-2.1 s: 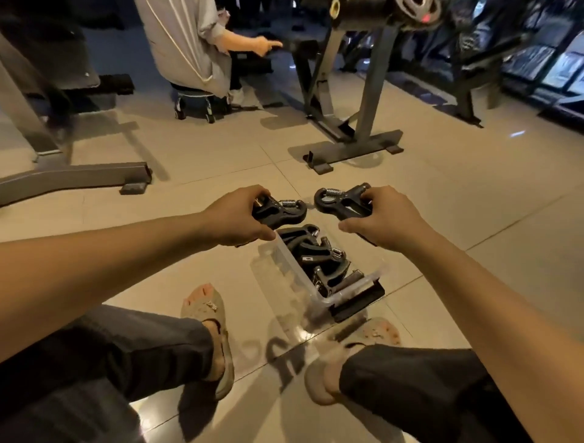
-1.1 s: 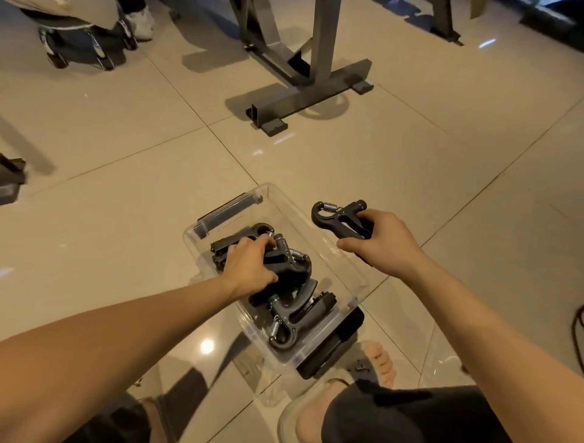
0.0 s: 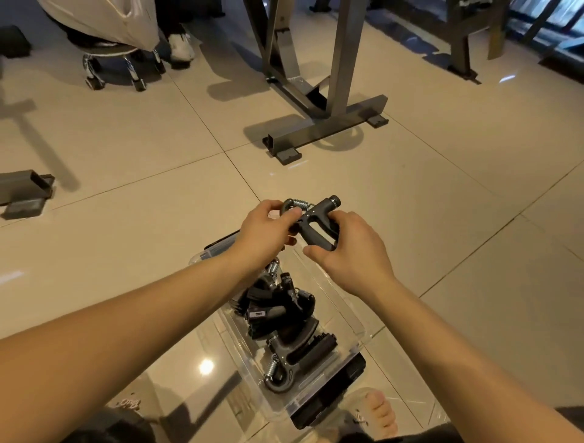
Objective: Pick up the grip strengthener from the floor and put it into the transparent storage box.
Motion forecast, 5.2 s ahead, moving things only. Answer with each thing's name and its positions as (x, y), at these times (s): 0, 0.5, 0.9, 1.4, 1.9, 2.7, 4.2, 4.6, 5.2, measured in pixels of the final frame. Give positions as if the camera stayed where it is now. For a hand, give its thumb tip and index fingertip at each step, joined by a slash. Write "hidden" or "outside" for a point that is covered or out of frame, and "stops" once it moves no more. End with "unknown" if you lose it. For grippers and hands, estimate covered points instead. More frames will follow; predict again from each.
dark gray grip strengthener: (313, 221) (285, 217) (299, 213) (260, 238) (262, 268) (257, 272) hidden hidden hidden
left hand: (298, 207)/(291, 206) (277, 187)/(291, 176) (313, 224)/(288, 194) (264, 252)/(252, 237) (261, 276)/(253, 265) (252, 278)/(243, 261) unknown
right hand: (304, 244)/(322, 222) (320, 195)/(327, 198) (321, 216)/(323, 223) (313, 257)/(321, 231) (327, 280)/(314, 256) (324, 278)/(315, 253) unknown

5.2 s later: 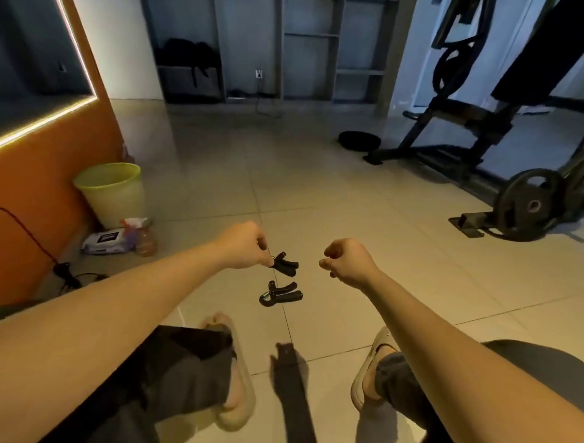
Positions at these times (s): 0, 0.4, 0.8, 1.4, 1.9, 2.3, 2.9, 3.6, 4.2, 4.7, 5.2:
dark gray grip strengthener: (280, 294) (280, 294) (285, 289) (268, 290) (265, 260) (279, 240) (340, 274) hidden hidden hidden hidden
dark gray grip strengthener: (283, 265) (283, 265) (283, 257) (279, 264) (291, 248) (317, 230) (406, 249) hidden hidden hidden hidden
left hand: (275, 261)/(265, 249) (272, 270)/(265, 259) (286, 294)/(277, 277) (267, 296)/(266, 284) (266, 269)/(259, 256) (277, 252)/(272, 236) (327, 297)/(335, 263) unknown
right hand: (319, 260)/(325, 253) (303, 256)/(306, 253) (293, 268)/(296, 267) (283, 272)/(290, 264) (289, 259)/(299, 251) (310, 243)/(324, 231) (394, 269)/(417, 247) unknown

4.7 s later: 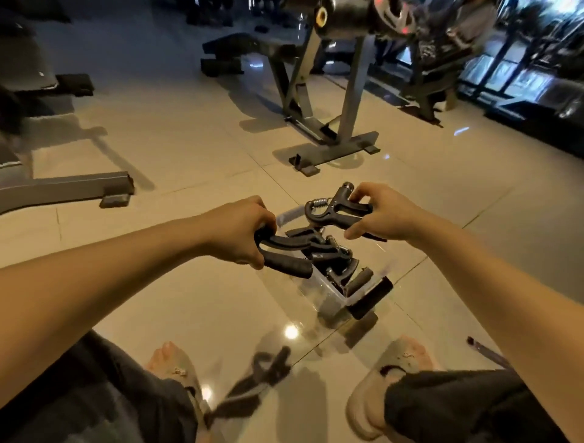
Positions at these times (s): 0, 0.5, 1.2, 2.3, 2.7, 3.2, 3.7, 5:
dark gray grip strengthener: (278, 251) (289, 248) (302, 256) (316, 250) (308, 228) (326, 203) (334, 210) (332, 251)
dark gray grip strengthener: (338, 212) (348, 237) (341, 272) (350, 277) stops
left hand: (266, 262)/(274, 235) (279, 249)/(287, 232) (300, 260)/(297, 244) (316, 256)/(315, 224) (293, 219)/(295, 218) (318, 193)/(320, 188) (352, 203)/(341, 191) (341, 254)/(326, 238)
right hand: (343, 235)/(348, 204) (363, 251)/(356, 229) (359, 278)/(340, 264) (332, 233)/(328, 237) (332, 212)/(328, 216) (338, 178)/(336, 189) (341, 186)/(344, 196) (363, 245)/(361, 235)

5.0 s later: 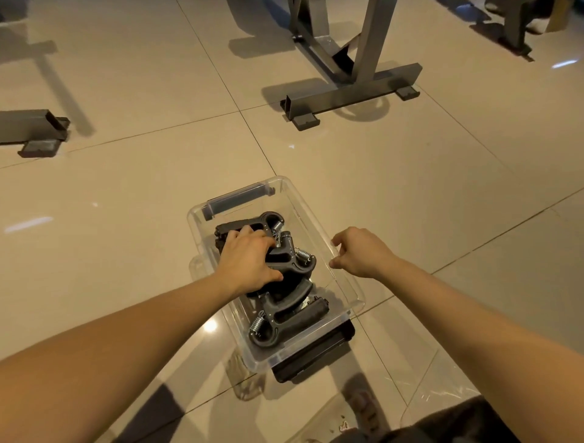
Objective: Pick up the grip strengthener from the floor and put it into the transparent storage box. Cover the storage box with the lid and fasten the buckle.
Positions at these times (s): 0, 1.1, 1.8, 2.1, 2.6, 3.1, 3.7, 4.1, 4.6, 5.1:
transparent storage box with black buckles: (276, 276) (276, 276) (276, 276) (276, 276) (276, 276) (276, 276) (276, 276) (276, 276) (276, 276) (212, 301)
transparent lid with black handle: (447, 388) (447, 388) (482, 428) (489, 401) (440, 251) (346, 154) (274, 213) (282, 260) (269, 254) (211, 280)
left hand: (287, 273)/(276, 242) (435, 375)/(425, 347) (411, 386)/(409, 385) (426, 360)/(426, 369) (434, 243)/(417, 244) (267, 134)/(247, 74) (203, 216)/(189, 201) (220, 257)/(213, 261) (213, 260)/(206, 255) (168, 231)/(161, 229)
right hand: (326, 263)/(332, 242) (485, 377)/(489, 372) outside/(457, 420) (453, 439)/(470, 414) (501, 316)/(502, 298) (391, 133)/(392, 77) (309, 136)/(299, 138) (310, 215)/(313, 212) (301, 215)/(305, 204) (271, 245)/(292, 256)

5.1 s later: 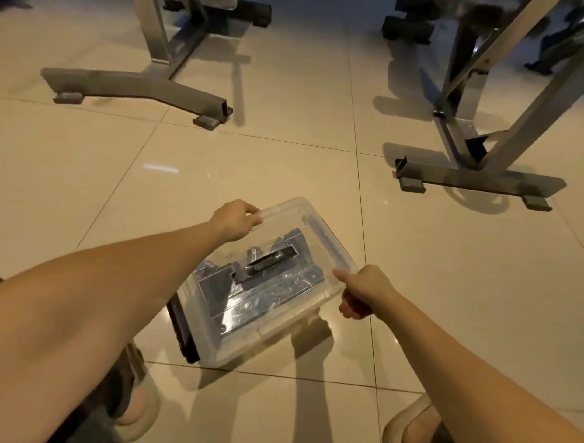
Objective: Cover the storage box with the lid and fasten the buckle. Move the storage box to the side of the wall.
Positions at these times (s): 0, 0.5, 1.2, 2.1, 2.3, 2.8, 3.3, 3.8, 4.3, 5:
transparent storage box with black buckles: (263, 288) (259, 288) (265, 287) (257, 284) (257, 279) (80, 194) hidden hidden hidden hidden
transparent lid with black handle: (267, 272) (263, 273) (260, 271) (255, 272) (254, 266) (40, 163) hidden hidden hidden hidden
left hand: (262, 217)/(257, 213) (192, 252)/(173, 242) (189, 272)/(149, 280) (183, 274)/(177, 266) (181, 267)/(174, 258) outside unknown
right hand: (334, 270)/(346, 290) (324, 238)/(329, 245) (317, 254)/(335, 260) (327, 255)/(327, 247) (324, 252)/(325, 242) (162, 133)/(171, 108) outside unknown

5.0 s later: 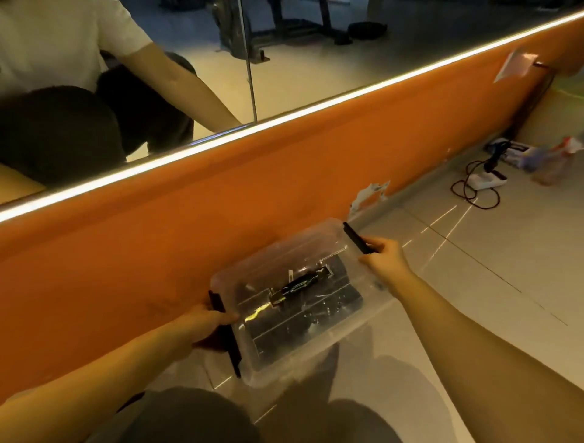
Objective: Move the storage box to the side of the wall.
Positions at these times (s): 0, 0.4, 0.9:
left hand: (238, 320)/(229, 313) (239, 318)/(231, 313) (282, 285)/(260, 287)
right hand: (360, 263)/(361, 241) (352, 251)/(350, 233) (394, 242)/(397, 241)

